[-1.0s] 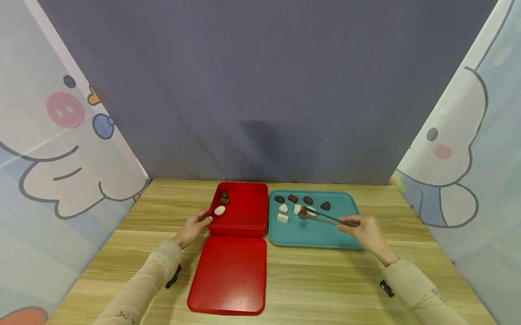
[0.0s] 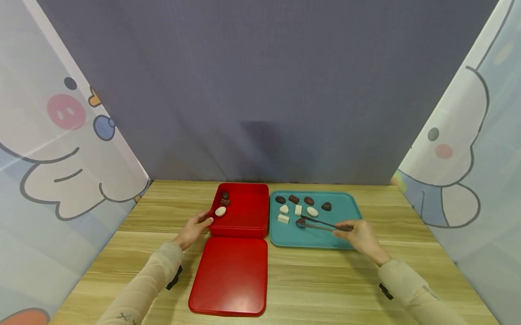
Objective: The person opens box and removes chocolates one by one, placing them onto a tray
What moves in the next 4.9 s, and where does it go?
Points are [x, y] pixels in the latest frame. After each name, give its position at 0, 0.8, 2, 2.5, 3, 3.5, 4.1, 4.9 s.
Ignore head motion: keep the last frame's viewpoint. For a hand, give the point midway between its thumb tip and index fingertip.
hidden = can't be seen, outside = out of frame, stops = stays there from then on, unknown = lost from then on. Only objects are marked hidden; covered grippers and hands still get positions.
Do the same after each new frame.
metal tongs: [326, 226] [322, 226] [312, 213] [287, 203] [262, 204] [249, 206] [242, 209] [237, 212]
right hand: [337, 234] [333, 235] [323, 219] [296, 210] [270, 210] [256, 212] [248, 214] [242, 216]

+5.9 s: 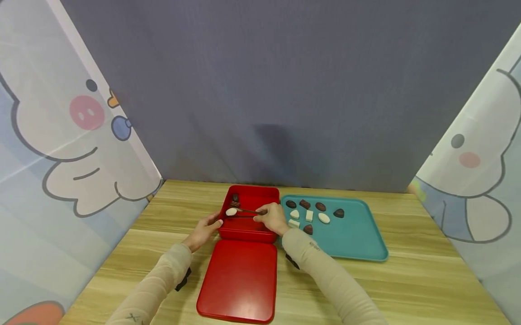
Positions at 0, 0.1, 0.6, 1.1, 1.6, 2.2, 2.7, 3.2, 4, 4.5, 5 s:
metal tongs: [247, 214] [248, 214] [249, 212] [263, 207] [280, 206] [300, 208] [315, 212] [329, 216] [342, 227] [348, 231] [351, 235]
white oval chocolate: [231, 212] [231, 212] [231, 210] [244, 204] [258, 201] [277, 203] [292, 205] [305, 209] [317, 219] [321, 223] [325, 228]
right hand: [252, 218] [252, 218] [254, 217] [269, 213] [286, 212] [308, 216] [324, 219] [339, 223] [353, 236] [357, 240] [361, 245]

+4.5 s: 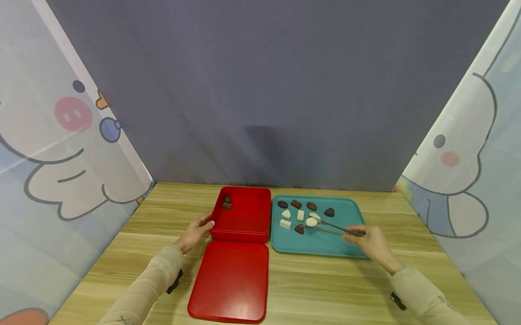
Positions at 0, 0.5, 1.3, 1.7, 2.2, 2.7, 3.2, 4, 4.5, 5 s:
metal tongs: [337, 229] [340, 233] [339, 234] [340, 234] [332, 225] [309, 211] [280, 206] [251, 203] [245, 202] [243, 205]
right hand: [346, 238] [350, 243] [348, 244] [350, 243] [346, 234] [319, 219] [289, 213] [260, 209] [252, 208] [248, 209]

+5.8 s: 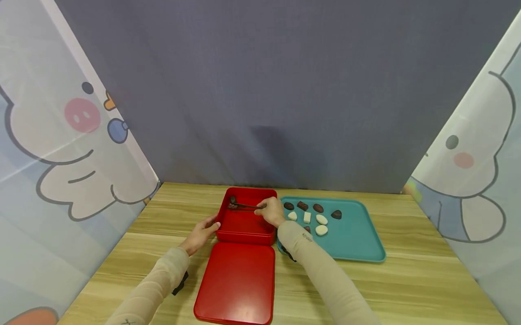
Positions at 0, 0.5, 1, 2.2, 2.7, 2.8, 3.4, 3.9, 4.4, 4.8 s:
metal tongs: [248, 208] [248, 207] [250, 207] [289, 206] [314, 209] [318, 210] [335, 213] [354, 220] [363, 227] [366, 229]
brown rectangular chocolate: [232, 207] [232, 206] [232, 206] [263, 200] [285, 202] [288, 203] [306, 204] [325, 209] [334, 215] [338, 218]
right hand: [253, 212] [254, 212] [257, 212] [299, 212] [325, 216] [327, 217] [350, 220] [369, 228] [378, 235] [382, 240]

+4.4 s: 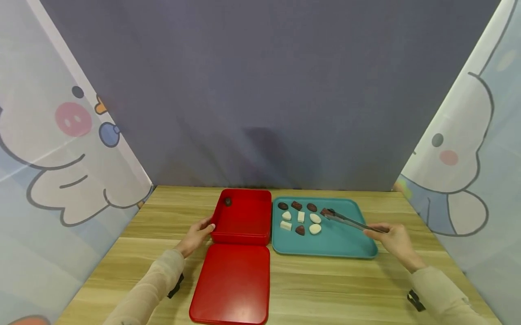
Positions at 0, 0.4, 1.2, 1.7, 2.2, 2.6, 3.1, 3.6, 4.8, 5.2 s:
metal tongs: [355, 224] [358, 226] [358, 230] [357, 231] [357, 225] [338, 209] [294, 199] [264, 198] [244, 203] [242, 203]
brown rectangular chocolate: [326, 213] [330, 216] [331, 222] stops
right hand: [369, 231] [373, 236] [373, 240] [371, 241] [370, 234] [348, 216] [302, 206] [271, 205] [250, 209] [247, 209]

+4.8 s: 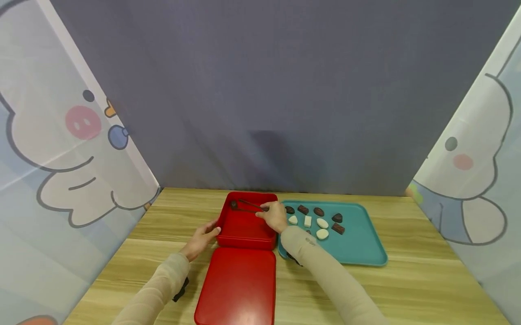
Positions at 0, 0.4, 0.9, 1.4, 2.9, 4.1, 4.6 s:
metal tongs: [250, 207] [248, 207] [247, 206] [246, 205] [273, 201] [326, 218] [343, 225]
dark round chocolate: [234, 204] [234, 204] [234, 205] [233, 205] [252, 198] [299, 212] [314, 218]
right hand: [255, 213] [253, 212] [251, 210] [252, 210] [283, 208] [339, 226] [358, 234]

